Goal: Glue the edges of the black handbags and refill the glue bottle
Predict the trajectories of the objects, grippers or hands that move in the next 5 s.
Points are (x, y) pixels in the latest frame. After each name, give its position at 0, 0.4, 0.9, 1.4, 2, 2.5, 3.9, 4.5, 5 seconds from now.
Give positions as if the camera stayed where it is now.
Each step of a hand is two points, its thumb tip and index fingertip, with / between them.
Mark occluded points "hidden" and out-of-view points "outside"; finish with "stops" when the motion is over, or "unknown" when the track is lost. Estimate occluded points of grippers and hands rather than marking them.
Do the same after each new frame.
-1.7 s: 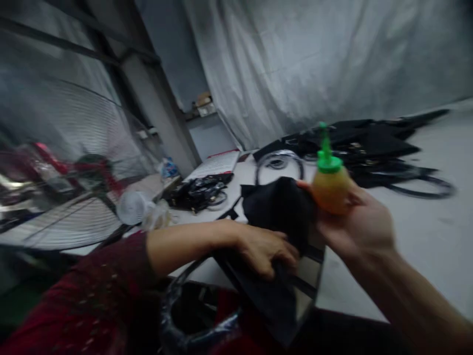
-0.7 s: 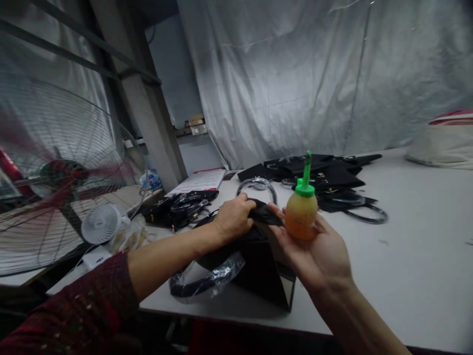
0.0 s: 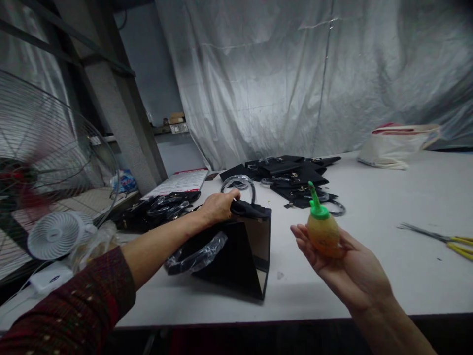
black handbag with plastic-wrapped handles: (229, 248) (227, 245) (229, 249) (229, 296) (233, 311) (233, 312) (235, 313) stops
amber glue bottle with green nozzle: (323, 231) (348, 258) (361, 274) (383, 291) (338, 276) (329, 266) (323, 267) stops
left hand: (241, 219)/(237, 202) (239, 214)/(236, 211) (240, 215)/(244, 206) (249, 239)/(260, 243) (259, 251)/(265, 253) stops
right hand: (323, 232)/(308, 218) (347, 259)/(335, 242) (361, 272)/(349, 255) (382, 283)/(379, 275) (337, 270)/(343, 262) (327, 263)/(330, 258) (325, 265)/(317, 258) stops

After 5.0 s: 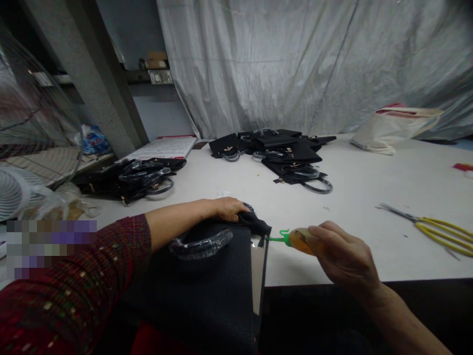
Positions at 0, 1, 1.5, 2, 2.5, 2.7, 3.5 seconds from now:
amber glue bottle with green nozzle: (306, 241) (309, 250) (312, 236) (311, 239) (311, 264) (313, 266) (313, 269)
right hand: (311, 238)/(304, 231) (315, 245)/(308, 237) (315, 237)/(314, 226) (313, 237)/(310, 228) (319, 260)/(311, 251) (323, 267)/(319, 257) (321, 269)/(315, 259)

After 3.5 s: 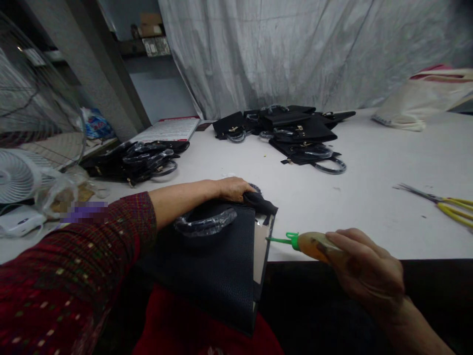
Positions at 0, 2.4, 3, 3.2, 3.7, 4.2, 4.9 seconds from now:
black handbag with plastic-wrapped handles: (216, 254) (215, 256) (214, 256) (213, 256) (209, 256) (224, 201) (219, 216)
amber glue bottle with green nozzle: (318, 247) (319, 301) (317, 294) (318, 297) (323, 293) (367, 269) (318, 247)
left hand: (248, 207)/(254, 205) (249, 207)/(256, 204) (250, 207)/(256, 204) (249, 206)/(256, 204) (245, 203)/(252, 204) (252, 164)/(252, 162) (233, 187)/(243, 182)
right hand: (327, 247)/(322, 237) (329, 300)/(322, 285) (319, 288)/(317, 281) (319, 291)/(318, 283) (327, 292)/(327, 280) (361, 267)/(380, 253) (316, 246)/(318, 238)

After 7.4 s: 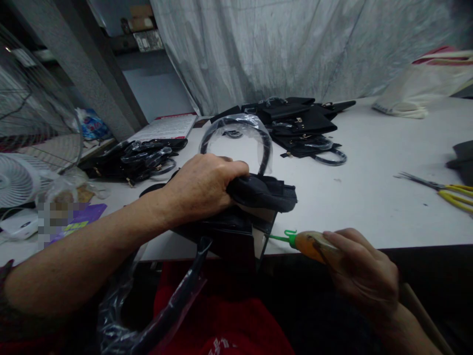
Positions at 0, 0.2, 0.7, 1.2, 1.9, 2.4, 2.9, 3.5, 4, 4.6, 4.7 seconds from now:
amber glue bottle with green nozzle: (314, 246) (315, 248) (315, 259) (316, 252) (318, 243) (322, 247) (327, 251) (315, 254) (317, 251) (322, 248) (319, 239)

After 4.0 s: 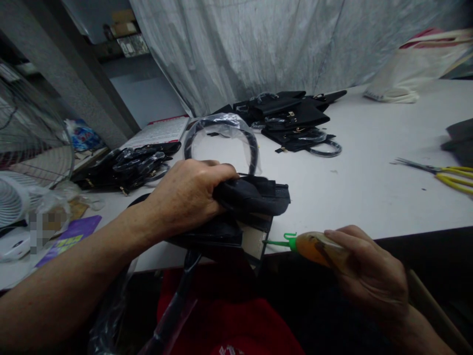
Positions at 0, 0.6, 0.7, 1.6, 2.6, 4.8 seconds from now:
amber glue bottle with green nozzle: (316, 248) (321, 244) (317, 235) (312, 249) hidden (324, 263)
right hand: (326, 248)/(320, 235) (324, 243)/(323, 229) (322, 238)/(323, 224) (322, 252)/(314, 237) unknown

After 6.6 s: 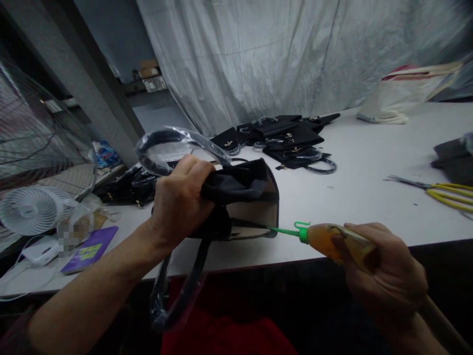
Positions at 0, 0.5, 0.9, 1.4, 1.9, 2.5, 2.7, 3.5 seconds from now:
black handbag with plastic-wrapped handles: (218, 202) (231, 249) (233, 250) (235, 251) (234, 252) (231, 250) stops
amber glue bottle with green nozzle: (334, 243) (330, 248) (325, 262) (326, 268) (322, 252) (320, 244) (321, 245) (324, 248)
left hand: (213, 188)/(217, 179) (238, 235)/(247, 225) (241, 236)/(250, 226) (242, 238)/(252, 228) (241, 239)/(252, 229) (238, 240)/(250, 234) stops
right hand: (330, 242)/(340, 228) (331, 246)/(332, 236) (330, 259)/(323, 248) (334, 266)/(326, 255) (332, 255)/(323, 245) (327, 246)/(319, 238) stops

